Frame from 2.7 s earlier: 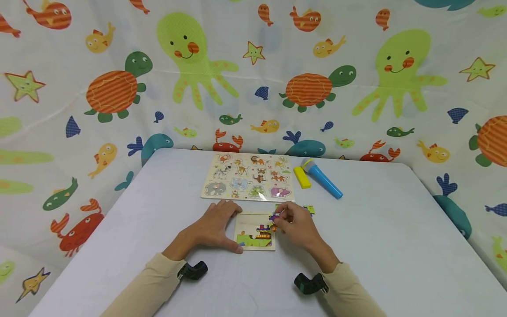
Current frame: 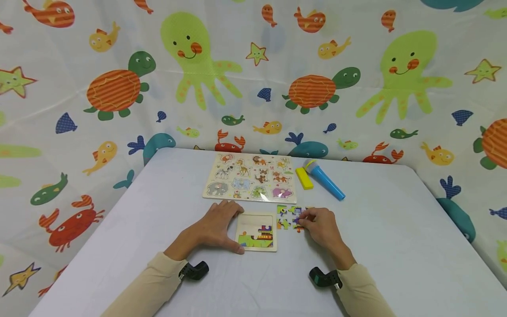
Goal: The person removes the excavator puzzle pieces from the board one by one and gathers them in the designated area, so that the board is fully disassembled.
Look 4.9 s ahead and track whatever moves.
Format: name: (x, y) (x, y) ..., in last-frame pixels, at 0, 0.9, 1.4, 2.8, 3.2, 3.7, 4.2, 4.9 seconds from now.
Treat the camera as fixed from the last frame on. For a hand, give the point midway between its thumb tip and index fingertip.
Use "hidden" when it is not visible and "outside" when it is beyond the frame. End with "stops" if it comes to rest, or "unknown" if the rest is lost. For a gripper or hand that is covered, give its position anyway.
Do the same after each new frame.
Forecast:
purple and green edge puzzle piece: (265, 231) (265, 231) (265, 231) (265, 231) (266, 231) (273, 218) (287, 217) (311, 217)
right hand: (296, 221) (286, 219) (268, 226) (259, 234) (259, 234) (266, 222) (283, 221) (304, 218)

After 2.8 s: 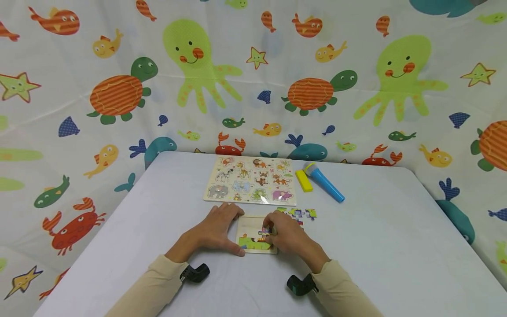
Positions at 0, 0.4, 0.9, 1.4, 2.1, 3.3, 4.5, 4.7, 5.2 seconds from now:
purple and green edge puzzle piece: (265, 232) (266, 232) (273, 219) (287, 218) (311, 218) (313, 225) stops
right hand: (259, 235) (259, 235) (266, 224) (283, 222) (304, 219) (312, 224) (313, 225) (313, 225) (310, 221)

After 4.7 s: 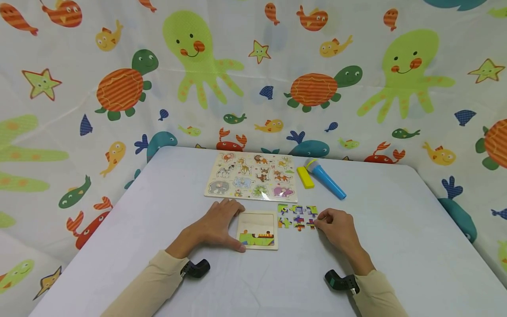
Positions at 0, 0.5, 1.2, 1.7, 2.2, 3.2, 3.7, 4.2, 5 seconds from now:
green and blue corner puzzle piece: (246, 239) (246, 239) (246, 239) (246, 239) (245, 239) (245, 238) (246, 237) (253, 234) (275, 235)
right hand: (314, 222) (311, 218) (264, 226) (249, 235) (244, 243) (244, 238) (245, 236) (252, 232) (272, 232)

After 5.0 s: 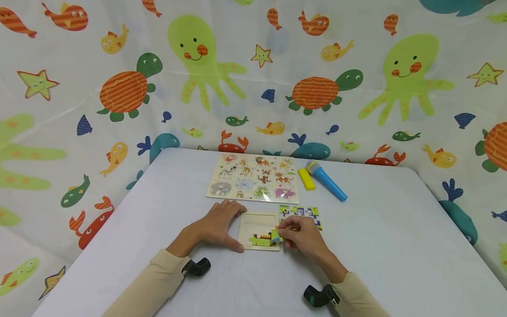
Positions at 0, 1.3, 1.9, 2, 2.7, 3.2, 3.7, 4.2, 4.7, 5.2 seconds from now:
right hand: (274, 232) (283, 236) (283, 236) (283, 236) (271, 234) (255, 241) stops

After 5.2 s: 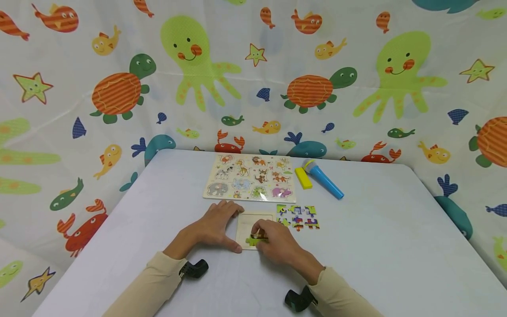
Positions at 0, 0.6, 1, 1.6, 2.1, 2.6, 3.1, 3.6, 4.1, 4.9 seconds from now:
lime green edge puzzle piece: (253, 240) (256, 236) (266, 235) (280, 233) (288, 233) (294, 234) (298, 238) stops
right hand: (250, 240) (256, 235) (263, 233) (276, 230) (285, 230) (291, 231) (294, 234) (298, 234) (295, 232) (273, 233)

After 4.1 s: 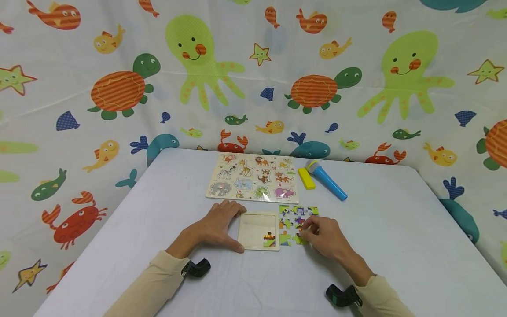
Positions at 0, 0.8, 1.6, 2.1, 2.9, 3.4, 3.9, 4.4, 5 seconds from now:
green and orange corner puzzle piece: (269, 240) (269, 240) (269, 240) (269, 240) (269, 239) (269, 238) (281, 236) (300, 231) (314, 234)
right hand: (298, 233) (276, 233) (262, 237) (262, 240) (262, 241) (262, 236) (273, 231) (292, 227) (308, 228)

